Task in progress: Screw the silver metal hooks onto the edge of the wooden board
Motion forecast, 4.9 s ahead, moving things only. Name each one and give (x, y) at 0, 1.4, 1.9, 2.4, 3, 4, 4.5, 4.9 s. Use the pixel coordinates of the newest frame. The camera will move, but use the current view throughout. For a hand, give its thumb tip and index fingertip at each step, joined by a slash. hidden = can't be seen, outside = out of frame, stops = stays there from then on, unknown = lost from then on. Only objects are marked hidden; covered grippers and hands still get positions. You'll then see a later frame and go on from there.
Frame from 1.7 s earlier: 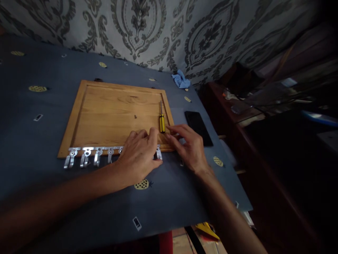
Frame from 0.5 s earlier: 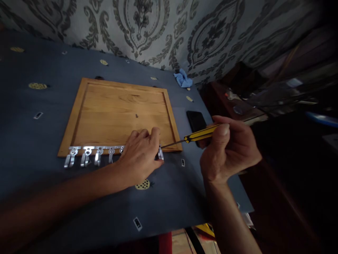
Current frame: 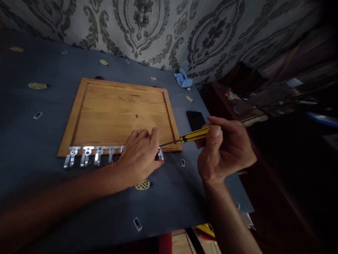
right hand: (213, 125)/(206, 118) (179, 128)/(190, 128) (182, 132)/(185, 131) (180, 134)/(183, 134) (181, 135)/(185, 136) (187, 135)/(187, 128) (184, 134)/(184, 126) (190, 132)/(200, 139)

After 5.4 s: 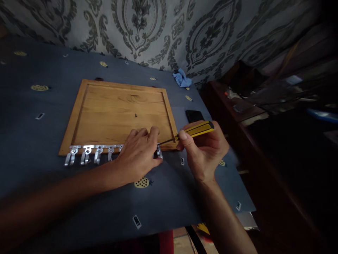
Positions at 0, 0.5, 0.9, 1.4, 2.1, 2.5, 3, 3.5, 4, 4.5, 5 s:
right hand: (179, 129)/(189, 135) (184, 127)/(192, 131) (175, 131)/(180, 135) (178, 132)/(179, 133) (178, 133)/(179, 132) (184, 131)/(184, 131) (191, 128)/(189, 130) (186, 131)/(186, 132) (174, 130)/(174, 131) (178, 128)/(180, 123) (182, 127)/(180, 124)

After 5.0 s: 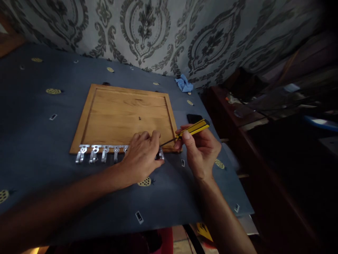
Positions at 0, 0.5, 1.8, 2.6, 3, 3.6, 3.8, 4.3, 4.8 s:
yellow and black screwdriver: (185, 134) (182, 136) (183, 138) (185, 137) (184, 138) (196, 135) (189, 135) (184, 135) (181, 137)
right hand: (182, 131)/(181, 128) (171, 138)/(175, 134) (171, 140)/(174, 137) (173, 134)/(178, 140) (167, 137)/(175, 136) (183, 132)/(188, 138) (177, 132)/(181, 136) (168, 137)/(176, 136) (165, 139)/(172, 138)

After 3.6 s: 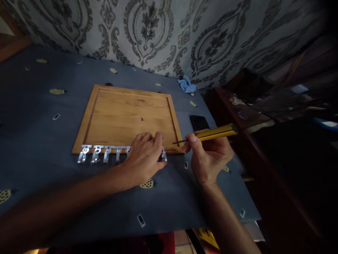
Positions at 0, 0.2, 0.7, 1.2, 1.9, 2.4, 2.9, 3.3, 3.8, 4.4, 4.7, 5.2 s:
yellow and black screwdriver: (201, 137) (193, 137) (188, 137) (185, 138) (185, 137) (190, 140) (188, 140) (188, 141) (190, 139) (189, 140) (185, 139) (194, 139)
right hand: (187, 133)/(192, 139) (181, 134)/(185, 137) (172, 139)/(179, 138) (169, 141)/(175, 140) (180, 137)/(178, 129) (183, 136)/(187, 137) (177, 138)/(182, 137) (178, 139)/(187, 141) (182, 136)/(191, 140) (175, 139)/(188, 142) (179, 142)/(180, 141) (186, 135)/(193, 139)

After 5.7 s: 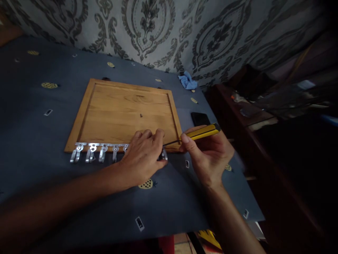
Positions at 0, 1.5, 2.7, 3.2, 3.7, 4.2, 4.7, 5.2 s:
right hand: (179, 133)/(187, 138) (176, 137)/(184, 140) (174, 136)/(187, 140) (178, 135)/(189, 138) (173, 138)/(183, 137) (178, 136)/(181, 134) (174, 137)/(185, 141) (184, 134)/(184, 129)

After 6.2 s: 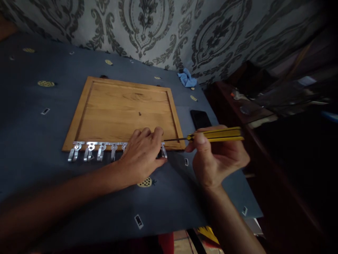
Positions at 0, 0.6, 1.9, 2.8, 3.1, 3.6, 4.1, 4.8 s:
yellow and black screwdriver: (200, 137) (190, 135) (188, 135) (193, 134) (191, 134) (187, 139) (190, 134) (190, 135)
right hand: (194, 132)/(195, 138) (180, 131)/(185, 135) (178, 135)/(178, 137) (186, 130)/(185, 131) (182, 131)/(182, 132) (174, 136)/(179, 140) (178, 131)/(182, 130) (179, 131)/(183, 132)

